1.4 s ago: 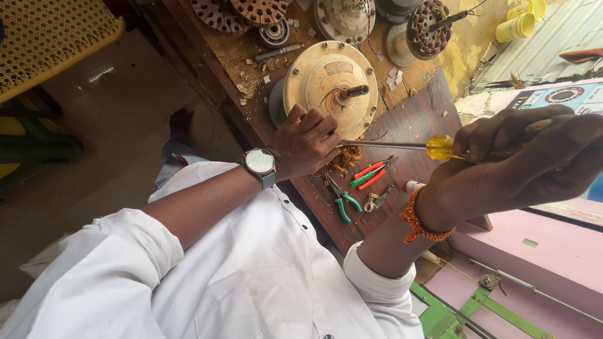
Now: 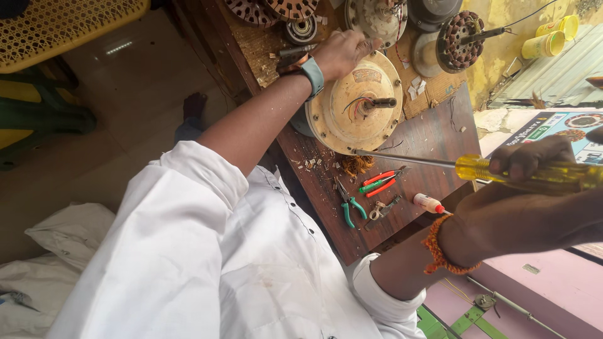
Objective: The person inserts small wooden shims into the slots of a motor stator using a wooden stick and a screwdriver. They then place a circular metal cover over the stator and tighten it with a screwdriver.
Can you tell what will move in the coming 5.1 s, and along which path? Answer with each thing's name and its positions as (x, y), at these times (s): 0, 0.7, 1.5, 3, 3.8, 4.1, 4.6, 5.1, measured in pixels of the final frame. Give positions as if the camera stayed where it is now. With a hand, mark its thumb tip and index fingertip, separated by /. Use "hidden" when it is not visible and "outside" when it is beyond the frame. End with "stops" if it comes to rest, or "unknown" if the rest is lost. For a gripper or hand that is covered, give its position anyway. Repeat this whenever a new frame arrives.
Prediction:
yellow-handled screwdriver: (469, 167) (457, 195) (468, 194) (462, 180) (473, 165) (477, 182) (502, 164) (555, 91)
left hand: (386, 44)/(362, 50) (391, 47)/(385, 48) (374, 47)/(371, 40) (383, 43)/(380, 43) (371, 44)/(367, 40) (366, 43)/(364, 40) (332, 60)/(331, 56) (362, 45)/(362, 38)
right hand: outside/(556, 170) (545, 251)/(542, 244) (544, 249)/(538, 249) (575, 211)/(546, 178) (582, 230)/(567, 188) (589, 235)/(580, 210) (544, 171)/(570, 169) (600, 126)/(595, 108)

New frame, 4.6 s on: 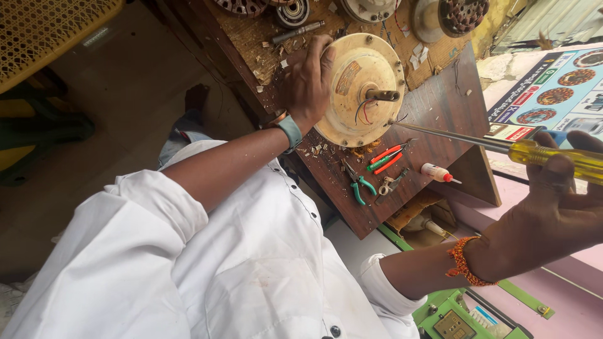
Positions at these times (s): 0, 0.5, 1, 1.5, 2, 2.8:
yellow-handled screwdriver: (518, 151) (576, 72) (532, 55) (528, 47) (515, 39) (515, 49)
left hand: (333, 48)/(330, 42) (363, 26)/(362, 16) (370, 42)/(381, 33) (371, 43)/(380, 35) (400, 86)/(400, 55) (416, 115)/(398, 103)
right hand: (562, 157)/(589, 153) outside (585, 60)/outside (585, 48)/outside outside outside

